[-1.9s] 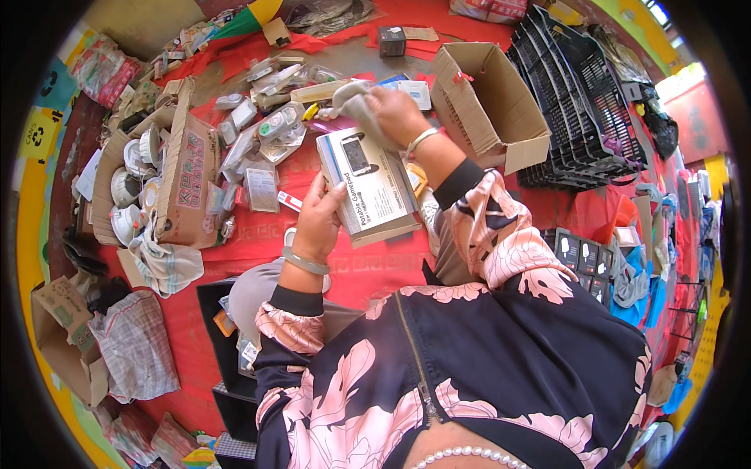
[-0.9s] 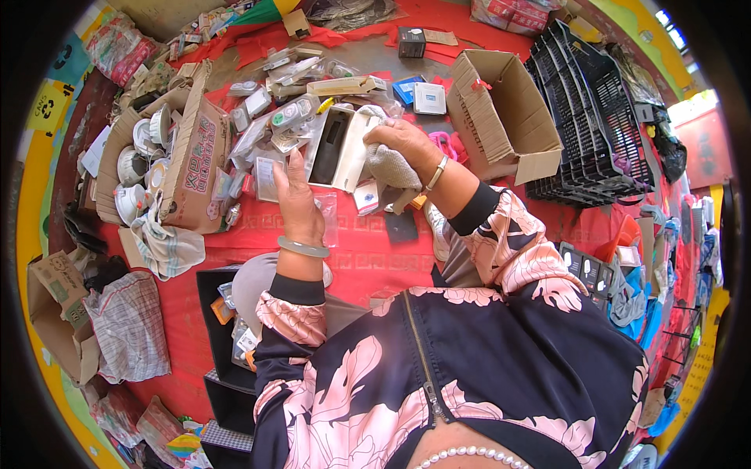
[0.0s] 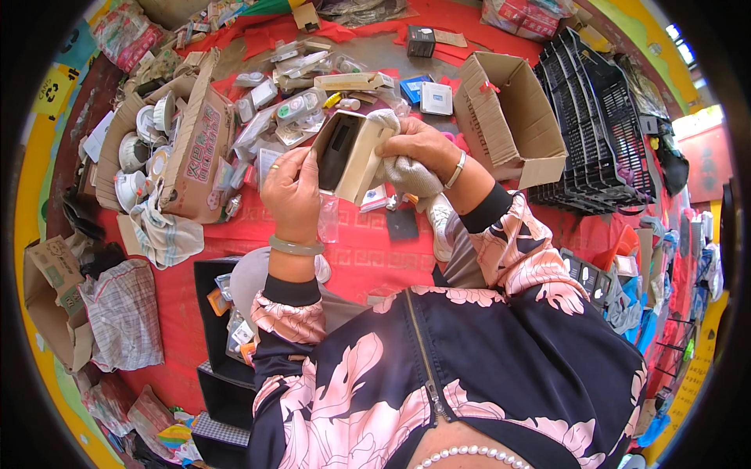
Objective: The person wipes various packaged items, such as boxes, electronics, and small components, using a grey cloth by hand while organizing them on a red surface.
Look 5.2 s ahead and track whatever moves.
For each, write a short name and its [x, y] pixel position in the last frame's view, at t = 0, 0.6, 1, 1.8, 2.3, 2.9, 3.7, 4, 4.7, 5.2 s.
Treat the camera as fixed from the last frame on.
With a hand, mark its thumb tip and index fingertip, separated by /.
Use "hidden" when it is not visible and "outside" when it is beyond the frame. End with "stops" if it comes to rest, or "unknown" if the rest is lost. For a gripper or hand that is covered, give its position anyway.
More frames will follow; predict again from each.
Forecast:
white Portable Gamepad box: [349, 156] [350, 149] [352, 166] [344, 156] [379, 136] [413, 110] [425, 126] [388, 135] [361, 147] [327, 158]
grey cloth: [407, 168] [399, 179] [399, 182] [446, 167] [471, 156] [446, 151] [408, 100] [461, 165] [442, 179] [392, 201]
black gamepad: [337, 148] [335, 151] [337, 156] [300, 157] [273, 158] [303, 157] [326, 165] [287, 147] hidden hidden
left hand: [311, 154]/[308, 148] [340, 168]/[333, 148] [344, 175]/[327, 169] [296, 171]/[310, 152] [237, 168]/[257, 145] [272, 199]/[260, 169] [287, 188]/[272, 148] [275, 175]/[259, 144] [313, 184]/[305, 155] [272, 169]/[284, 144]
right hand: [380, 149]/[366, 144] [372, 165]/[356, 157] [368, 161]/[366, 159] [401, 137]/[383, 130] [438, 121]/[419, 116] [442, 128]/[428, 102] [433, 127]/[419, 102] [435, 142]/[420, 124] [407, 147]/[395, 134] [365, 156]/[355, 148]

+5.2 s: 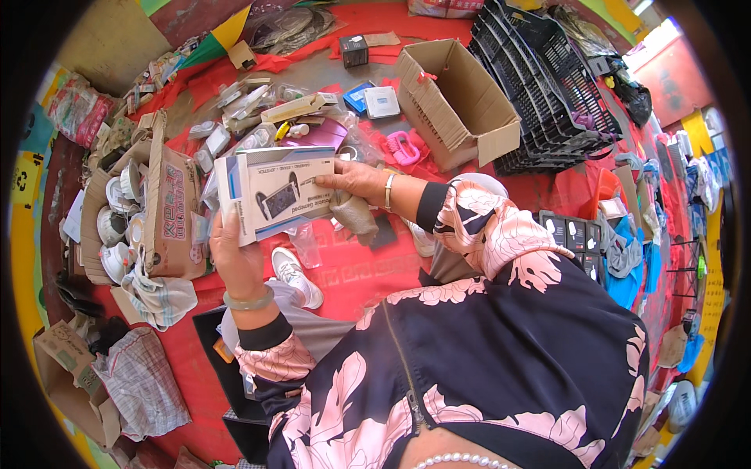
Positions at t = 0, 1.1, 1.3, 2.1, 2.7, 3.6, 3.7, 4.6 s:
white Portable Gamepad box: [279, 191] [304, 124] [290, 165] [319, 170] [313, 171] [313, 174] [311, 170] [302, 200]
grey cloth: [353, 215] [358, 196] [366, 221] [392, 189] [391, 187] [393, 192] [391, 147] [362, 103]
left hand: [230, 215]/[237, 190] [292, 251]/[242, 161] [333, 241]/[274, 165] [329, 212]/[279, 157] [330, 209]/[273, 160] [334, 209]/[280, 157] [336, 210]/[272, 159] [285, 220]/[303, 178]
right hand: [316, 179]/[306, 174] [332, 145]/[307, 153] [318, 174]/[298, 195] [341, 156]/[326, 146] [341, 156]/[327, 140] [340, 156]/[333, 159] [381, 91]/[364, 89] [376, 56]/[356, 57]

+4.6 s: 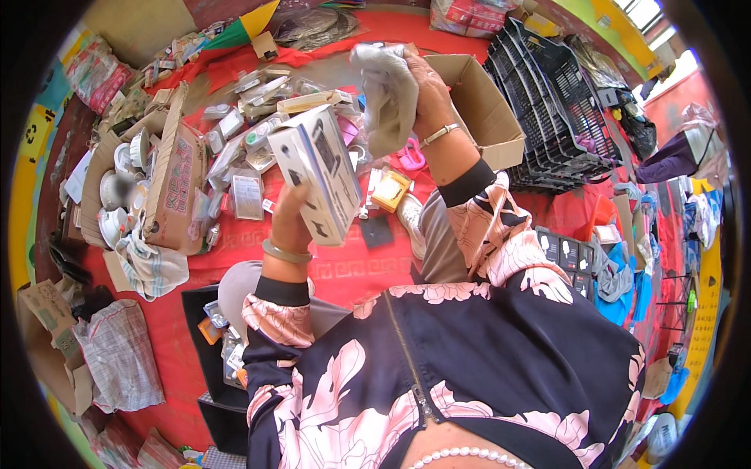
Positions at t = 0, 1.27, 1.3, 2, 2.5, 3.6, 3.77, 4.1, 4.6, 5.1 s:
white Portable Gamepad box: [318, 174] [290, 163] [294, 161] [312, 156] [327, 153] [334, 176] [334, 182] [278, 156] [363, 202] [364, 209]
grey cloth: [385, 96] [331, 130] [330, 133] [326, 154] [380, 163] [308, 106] [294, 125] [353, 225] [467, 163] [461, 180]
left hand: [300, 188]/[321, 156] [248, 162]/[279, 131] [257, 158]/[287, 130] [296, 150]/[309, 128] [290, 158]/[324, 136] [285, 158]/[326, 130] [282, 166]/[320, 136] [231, 169]/[266, 125] [302, 196]/[349, 174] [304, 213]/[353, 187]
right hand: [404, 56]/[386, 54] [341, 105]/[330, 100] [325, 120]/[320, 110] [326, 164]/[327, 129] [376, 129]/[361, 125] [321, 121]/[313, 95] [306, 160]/[294, 137] [383, 234]/[358, 229] [391, 149]/[370, 132] [391, 168]/[377, 148]

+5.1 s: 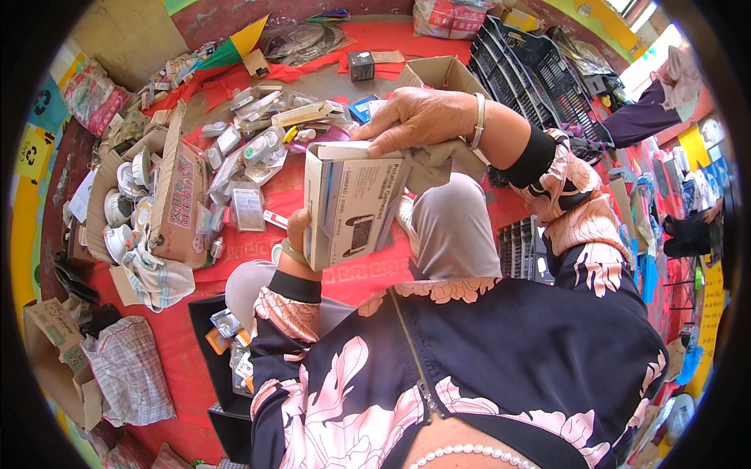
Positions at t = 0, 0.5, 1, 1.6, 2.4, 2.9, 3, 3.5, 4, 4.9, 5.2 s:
white Portable Gamepad box: [353, 202] [353, 203] [357, 213] [330, 183] [282, 165] [311, 153] [311, 150] [255, 160] [183, 247] [236, 370] [231, 357]
grey cloth: [439, 164] [438, 166] [457, 184] [407, 77] [316, 234] [350, 129] [334, 97] [330, 203] [304, 269] [371, 210] [372, 195]
left hand: [298, 210]/[343, 185] [298, 211]/[344, 182] [299, 209]/[351, 191] [279, 177]/[325, 151] [246, 176]/[277, 145] [264, 156]/[287, 138] [278, 156]/[289, 142] [241, 170]/[246, 161] [179, 259]/[178, 248] [237, 370]/[240, 365] [217, 359]/[220, 357]
right hand: [372, 159]/[360, 144] [368, 158]/[356, 142] [391, 186]/[346, 148] [401, 36]/[388, 22] [350, 227]/[325, 214] [328, 122]/[330, 114] [321, 120]/[324, 106] [330, 187]/[321, 196] [309, 234]/[301, 236] [364, 178]/[357, 185] [376, 178]/[369, 176]

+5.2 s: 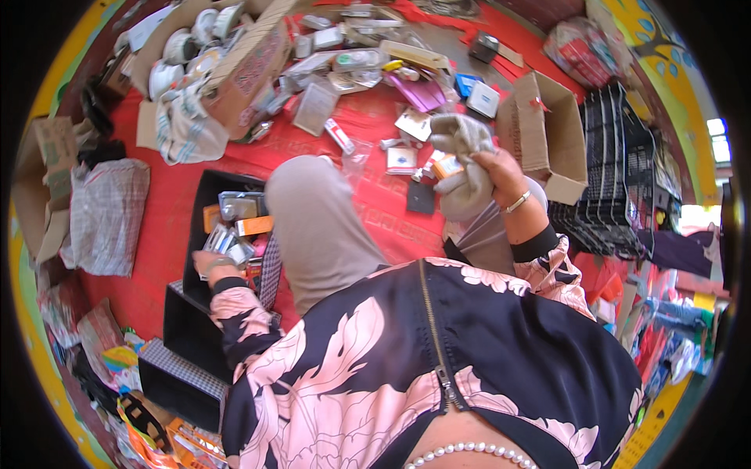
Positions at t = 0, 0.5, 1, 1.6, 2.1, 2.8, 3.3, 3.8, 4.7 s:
grey cloth: [462, 164] [504, 134] [508, 141] [505, 135] [485, 124] [414, 93] [529, 85] [447, 58] [448, 81]
slim red and white box: [339, 137] [339, 137] [330, 138] [416, 71] [396, 81] [431, 87] [433, 107] [435, 123] [439, 127]
left hand: [204, 239]/[208, 238] [332, 100]/[325, 104] [345, 144]/[328, 151] [407, 80]/[414, 72] [369, 82]/[400, 82] [402, 104]/[420, 102] [420, 100]/[439, 105] [418, 98]/[437, 92] [429, 97]/[461, 115]
right hand: [476, 152]/[469, 146] [515, 140]/[508, 126] [523, 143]/[515, 132] [534, 122]/[519, 113] [509, 114]/[506, 99] [416, 134]/[418, 122] [536, 73]/[535, 67] [449, 93]/[440, 79] [470, 69]/[470, 77]

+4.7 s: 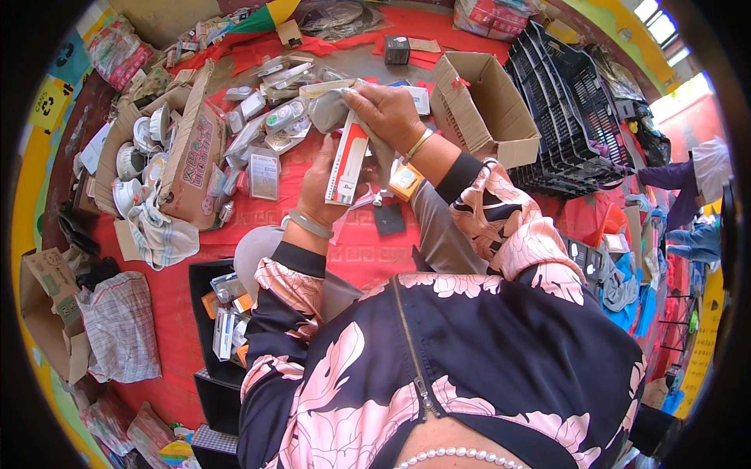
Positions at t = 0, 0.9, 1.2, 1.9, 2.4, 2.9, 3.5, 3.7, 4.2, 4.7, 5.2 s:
grey cloth: [338, 115] [290, 152] [349, 122] [363, 151] [340, 181] [350, 172] [400, 181] [416, 153] [436, 147] [448, 149] [437, 146]
slim red and white box: [349, 159] [315, 129] [309, 148] [294, 146] [316, 163] [264, 152] [232, 302] [229, 286] stops
small white packet: [342, 180] [342, 180] [342, 180] [342, 180] [342, 180] [342, 180] [342, 180] [342, 180] [342, 180] [354, 184] [361, 203]
left hand: [328, 138]/[364, 139] [269, 148]/[300, 128] [279, 136]/[305, 126] [279, 145]/[294, 134] [303, 148]/[316, 143] [252, 159]/[249, 147] [223, 314]/[226, 307] [189, 285]/[196, 281] [328, 188]/[325, 185] [360, 206]/[353, 185] [367, 215]/[357, 207]
right hand: [350, 96]/[358, 101] [318, 192]/[312, 182] [360, 80]/[345, 89] [348, 130]/[342, 122] [316, 161]/[311, 153] [350, 125]/[345, 131] [400, 124]/[393, 133] [434, 100]/[422, 107] [460, 103]/[449, 104] [472, 107]/[454, 107] [458, 105]/[441, 105]

